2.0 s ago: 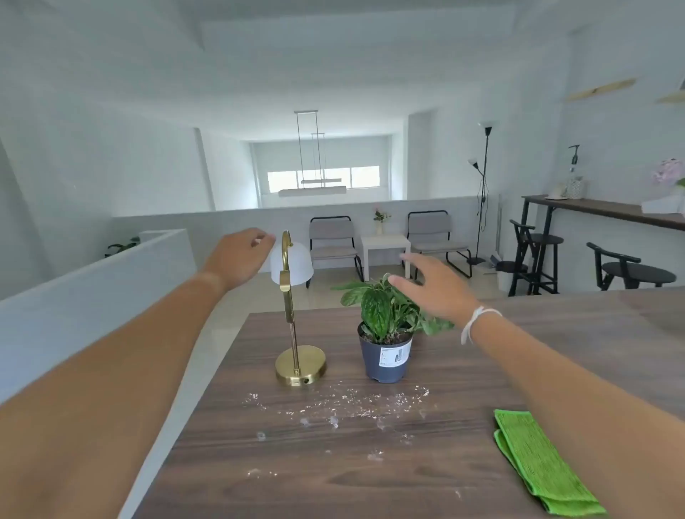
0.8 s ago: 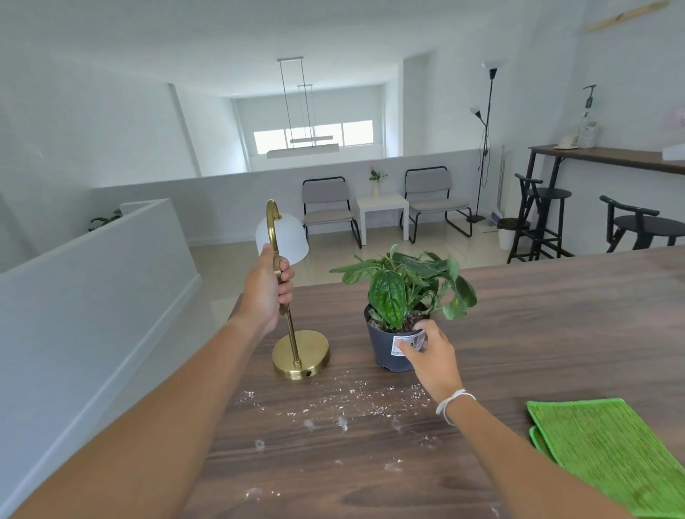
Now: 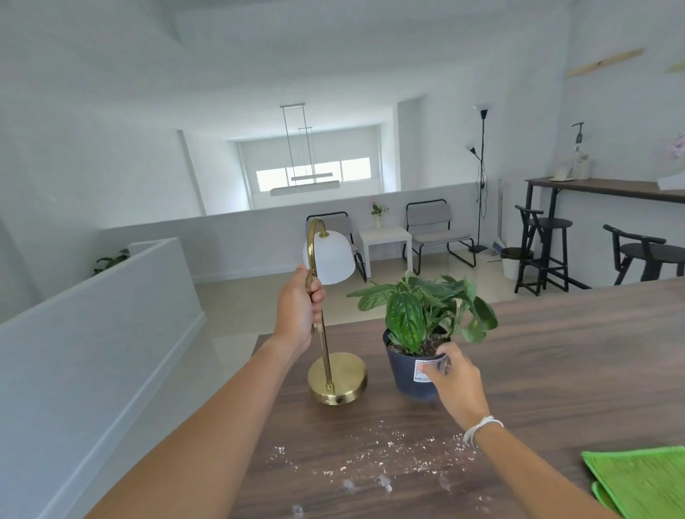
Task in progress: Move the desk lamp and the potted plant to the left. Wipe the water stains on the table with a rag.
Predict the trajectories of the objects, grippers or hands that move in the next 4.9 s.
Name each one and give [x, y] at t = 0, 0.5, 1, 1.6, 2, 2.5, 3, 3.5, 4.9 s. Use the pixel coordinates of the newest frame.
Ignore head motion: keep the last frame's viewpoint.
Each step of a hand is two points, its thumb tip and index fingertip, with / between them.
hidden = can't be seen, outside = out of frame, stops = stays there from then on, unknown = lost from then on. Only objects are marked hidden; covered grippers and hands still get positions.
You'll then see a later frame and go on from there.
brass desk lamp with white shade: [320, 319] [303, 287] [282, 289] [278, 292] stops
leafy plant in dark blue pot: [420, 338] [397, 295] [358, 299] [351, 302] stops
green cleaning rag: [644, 484] [644, 484] [644, 484] [644, 484] [644, 484] [644, 484] [644, 484] [644, 484] [561, 459]
left hand: [304, 265]/[313, 291] [285, 238]/[299, 257] [267, 245]/[281, 259] [267, 256]/[276, 270] [262, 260]/[285, 272] [260, 281]/[268, 285] [281, 372]/[298, 366] [393, 492]/[405, 475] outside
right hand: [428, 368]/[432, 358] [402, 318]/[406, 312] [367, 317]/[370, 311] [359, 322]/[362, 314] [361, 321]/[367, 304] [378, 321]/[386, 302] [452, 423]/[465, 387] outside/[632, 486] [575, 461]/[561, 463]

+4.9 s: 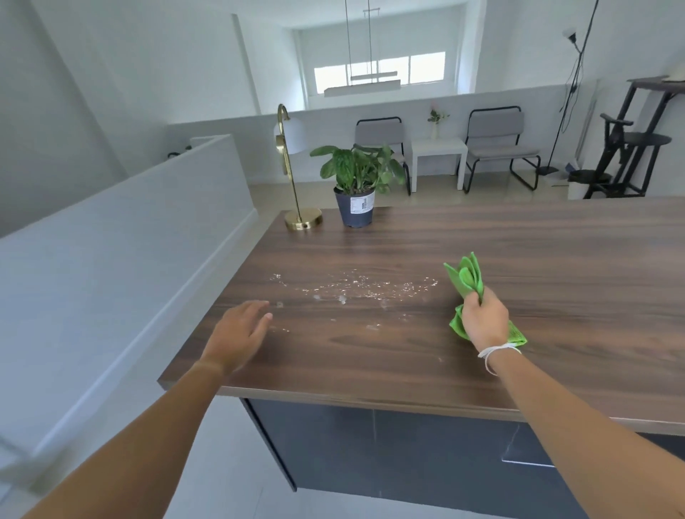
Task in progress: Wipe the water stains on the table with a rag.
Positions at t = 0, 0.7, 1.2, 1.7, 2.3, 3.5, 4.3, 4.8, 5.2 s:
green cleaning rag: [477, 302] [428, 287] [406, 302] [324, 302] [324, 276] [299, 272] [295, 327] [296, 329] [423, 322]
left hand: [268, 317]/[268, 306] [237, 316]/[244, 304] [238, 314]/[244, 305] [239, 306]/[247, 301] [237, 289]/[249, 288] [219, 320]/[229, 304] [196, 318]/[219, 317] [201, 320]/[221, 318] [244, 332]/[252, 322]
right hand: [476, 294]/[470, 299] [409, 281]/[408, 292] [385, 304]/[391, 287] [307, 301]/[307, 284] [304, 273]/[309, 259] [279, 269]/[280, 258] [273, 329]/[266, 310] [271, 331]/[272, 312] [394, 319]/[400, 300]

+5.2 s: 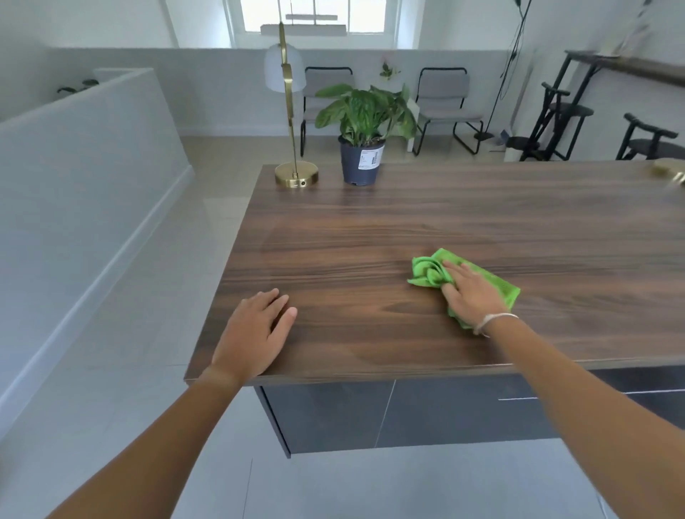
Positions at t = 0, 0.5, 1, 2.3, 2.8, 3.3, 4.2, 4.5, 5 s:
green cleaning rag: [462, 284] [572, 301] [518, 316] [374, 255] [312, 249] [326, 265] [268, 285] [282, 340] [299, 282]
left hand: [292, 309]/[288, 296] [334, 311]/[323, 294] [334, 312]/[327, 295] [267, 245]/[270, 241] [241, 239]/[253, 240] [348, 253]/[347, 242] [297, 277]/[277, 252] [313, 329]/[275, 300] [330, 275]/[310, 250]
right hand: [445, 282]/[443, 262] [551, 300]/[540, 274] [508, 322]/[482, 295] [369, 261]/[355, 243] [302, 257]/[291, 239] [407, 258]/[409, 242] [415, 253]/[416, 236] [410, 258]/[410, 241] [409, 261]/[409, 241]

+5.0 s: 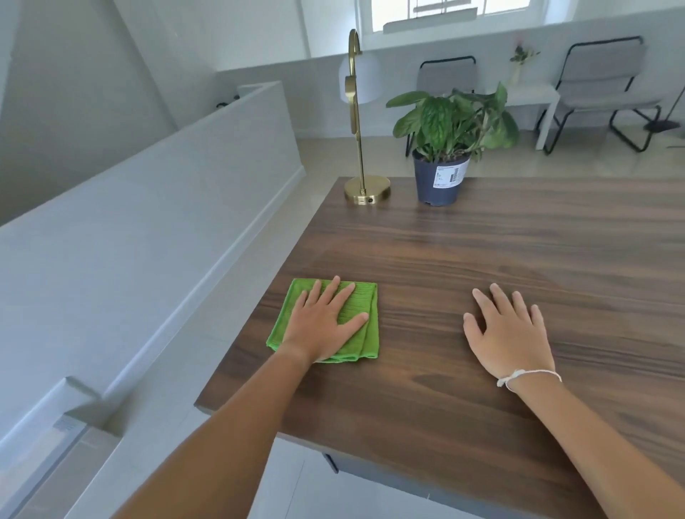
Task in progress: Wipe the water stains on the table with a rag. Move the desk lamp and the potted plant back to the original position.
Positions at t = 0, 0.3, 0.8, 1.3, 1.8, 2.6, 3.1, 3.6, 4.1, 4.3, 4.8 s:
green cleaning rag: [326, 320] [300, 277] [272, 357] [440, 403] [449, 415] [561, 381] [645, 395] [628, 367] [628, 367] [628, 367] hidden
left hand: [364, 316]/[352, 281] [331, 273]/[320, 248] [311, 343]/[289, 306] [488, 394]/[444, 337] [331, 342]/[324, 316] [329, 341]/[325, 311] [366, 328]/[361, 298] [352, 258]/[348, 236] [348, 187]/[347, 175] [355, 168]/[355, 157] [337, 91]/[363, 102]
right hand: [469, 315]/[476, 287] [470, 312]/[476, 284] [471, 313]/[477, 287] [567, 349]/[561, 321] [419, 357]/[422, 321] [492, 351]/[494, 316] [558, 349]/[565, 317] [499, 232]/[518, 211] [430, 189]/[462, 170] [432, 176]/[463, 150] [429, 169]/[457, 150]

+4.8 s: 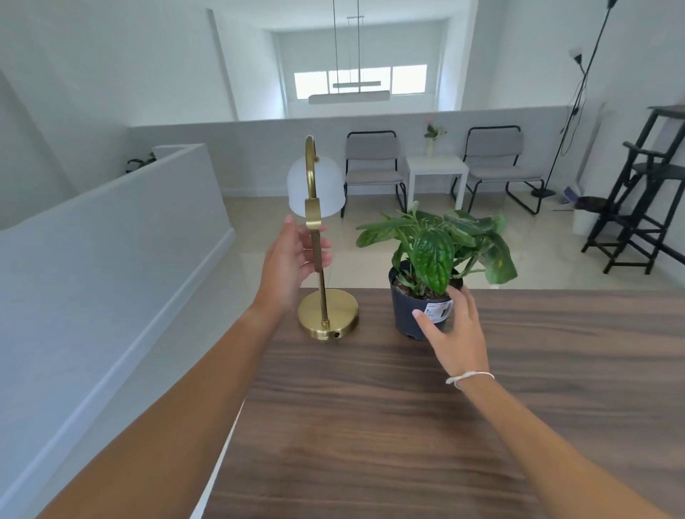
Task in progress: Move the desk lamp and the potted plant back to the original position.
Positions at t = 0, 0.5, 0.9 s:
left hand: [289, 218]/[327, 230] [310, 183]/[345, 216] [308, 185]/[323, 229]
right hand: [418, 310]/[447, 282] [416, 306]/[432, 297] [420, 306]/[437, 306]

